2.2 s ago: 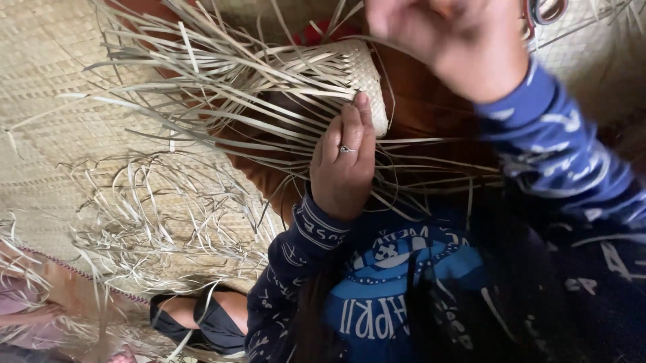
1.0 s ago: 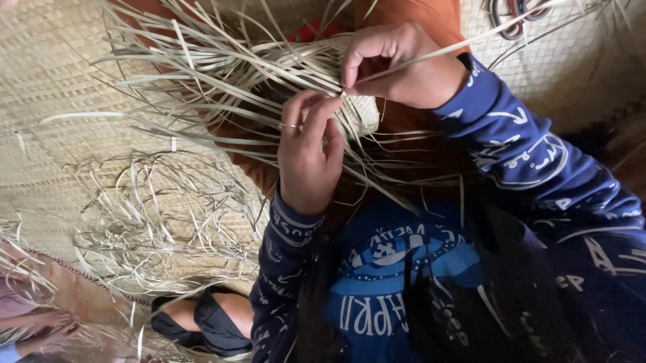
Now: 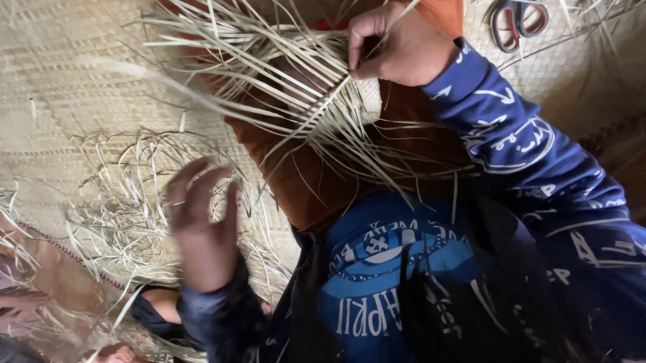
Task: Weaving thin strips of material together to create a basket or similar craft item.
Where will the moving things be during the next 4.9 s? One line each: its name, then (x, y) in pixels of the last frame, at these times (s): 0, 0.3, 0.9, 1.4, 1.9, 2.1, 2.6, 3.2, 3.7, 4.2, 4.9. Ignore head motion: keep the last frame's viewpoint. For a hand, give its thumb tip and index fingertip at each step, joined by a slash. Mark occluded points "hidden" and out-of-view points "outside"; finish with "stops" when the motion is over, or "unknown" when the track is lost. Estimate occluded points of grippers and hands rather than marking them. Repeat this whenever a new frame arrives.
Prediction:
partly woven straw basket: (325, 83) (330, 71) (331, 57) (332, 56) (333, 57) (336, 62) (336, 62) (332, 61) (334, 61) (333, 58) (338, 64)
left hand: (251, 188)/(240, 169) (342, 87)/(346, 73) (348, 88)/(350, 72) (349, 88)/(351, 67) (348, 90)/(351, 70) (350, 88)/(353, 72) (343, 87)/(350, 64) (343, 78)/(357, 62) (348, 92)/(351, 70) (349, 96)/(358, 71) (347, 89)/(347, 78)
right hand: (357, 77)/(356, 69) (362, 77)/(357, 67) (369, 69)/(367, 54) (367, 65)/(369, 52) (364, 71)/(367, 57) (365, 71)/(368, 60) (372, 72)/(386, 73) (371, 106)/(370, 105) (369, 49)/(353, 61) (333, 23)/(333, 41) (374, 80)/(386, 58)

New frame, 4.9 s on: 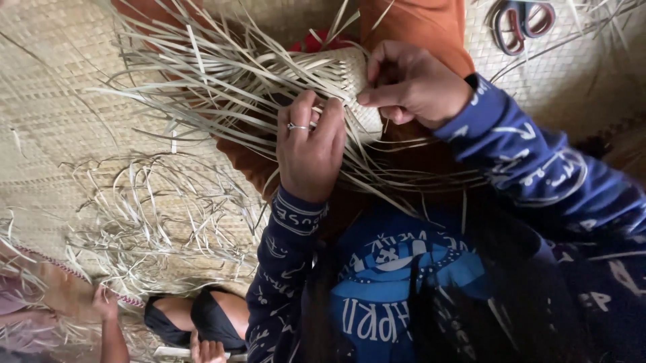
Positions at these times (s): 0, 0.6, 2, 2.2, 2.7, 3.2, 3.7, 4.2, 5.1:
partly woven straw basket: (327, 91) (324, 89) (311, 123) (326, 113) (337, 93) (333, 102) (327, 90) (319, 118) (317, 117)
left hand: (338, 114)/(337, 104) (340, 112)/(341, 96) (272, 178)/(271, 168) (298, 166)/(281, 156) (305, 157)/(302, 154) (271, 197)/(257, 192) (324, 90)/(319, 94) (301, 84)/(304, 94) (331, 112)/(311, 111)
right hand: (365, 102)/(377, 79) (356, 102)/(373, 81) (392, 185)/(386, 160) (400, 192)/(392, 151) (511, 108)/(514, 79) (470, 120)/(465, 85) (373, 147)/(360, 104) (345, 96)/(327, 94) (341, 99)/(329, 99)

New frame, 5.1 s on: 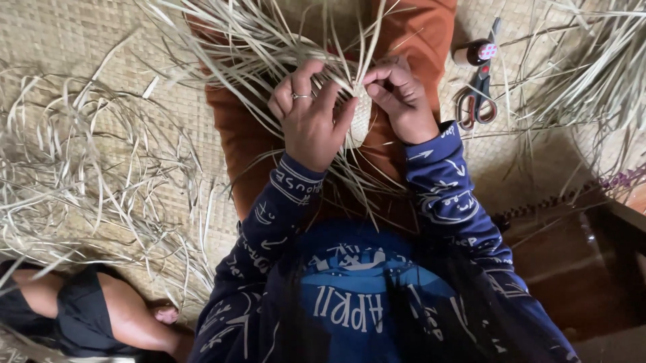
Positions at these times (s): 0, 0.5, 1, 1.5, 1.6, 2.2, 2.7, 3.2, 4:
partly woven straw basket: (333, 99) (337, 98) (342, 96) (341, 93) (342, 93) (340, 100) (345, 100) (348, 98) (341, 103)
left hand: (357, 95)/(343, 86) (356, 78)/(348, 79) (329, 87)/(347, 56) (368, 97)/(356, 95) (367, 95)/(356, 98) (373, 81)/(361, 83) (328, 69)/(321, 56) (359, 98)/(366, 86) (284, 149)/(270, 132)
right hand: (368, 90)/(363, 83) (369, 101)/(365, 91) (370, 87)/(380, 77) (435, 47)/(436, 44) (472, 32)/(472, 28) (364, 99)/(365, 92) (388, 112)/(391, 108) (424, 64)/(391, 72) (400, 85)/(410, 75)

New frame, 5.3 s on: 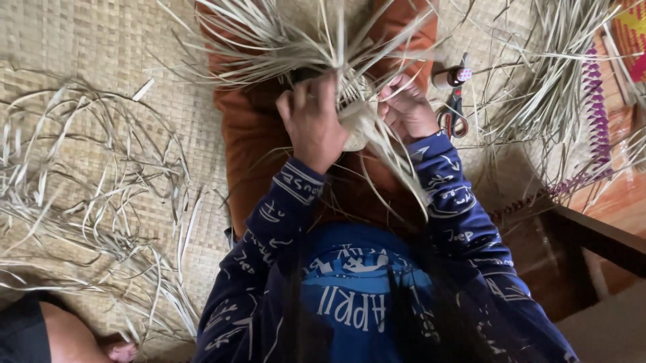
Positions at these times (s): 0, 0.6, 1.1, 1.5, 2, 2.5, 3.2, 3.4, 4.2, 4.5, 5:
partly woven straw basket: (343, 106) (326, 111) (328, 118) (321, 117) (325, 115) (324, 104) (326, 104) (326, 103) (325, 99) (325, 99) (319, 110)
left hand: (345, 97)/(335, 75) (257, 121)/(251, 111) (294, 144)/(283, 135) (295, 140)/(283, 133) (296, 140)/(290, 133) (297, 135)/(293, 134) (299, 132)/(296, 129) (298, 129)/(295, 125) (299, 125)/(287, 99) (305, 130)/(285, 96) (311, 129)/(301, 108)
right hand: (386, 90)/(389, 86) (390, 88)/(390, 78) (504, 48)/(507, 61) unknown

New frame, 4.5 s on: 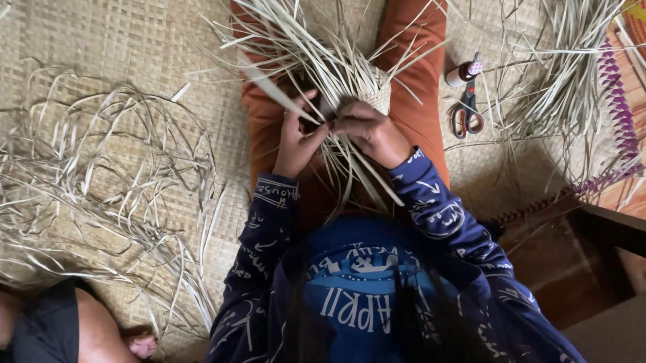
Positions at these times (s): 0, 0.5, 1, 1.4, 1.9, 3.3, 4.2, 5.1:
left hand: (332, 125)/(314, 91) (338, 125)/(329, 103) (333, 115)/(331, 106) (332, 120)/(323, 117) (333, 116)/(331, 112) (336, 114)/(328, 99) (344, 118)/(329, 96) (347, 106)/(314, 84)
right hand: (339, 129)/(336, 129) (342, 128)/(344, 85) (344, 126)/(339, 122) (343, 113)/(347, 109) (346, 125)/(349, 108) (349, 115)/(340, 118) (346, 108)/(350, 104) (383, 98)/(393, 90)

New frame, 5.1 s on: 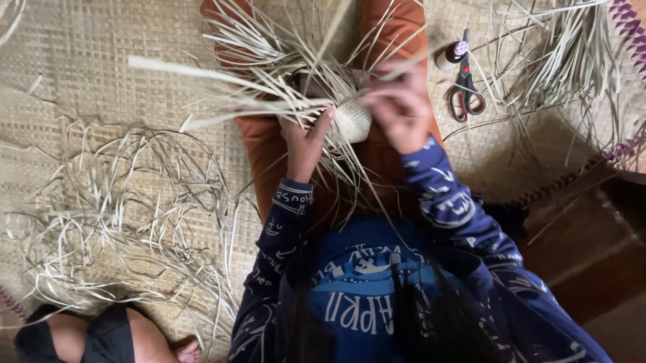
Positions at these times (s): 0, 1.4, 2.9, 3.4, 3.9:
partly woven straw basket: (335, 107) (332, 113) (343, 124) (340, 123) (338, 119)
left hand: (332, 113)/(298, 98) (343, 117)/(331, 104) (342, 110)/(335, 104) (350, 116)/(337, 111) (345, 110)/(334, 102)
right hand: (362, 101)/(369, 91) (357, 105)/(354, 81) (366, 109)/(355, 106) (347, 115)/(349, 108) (352, 121)/(358, 96)

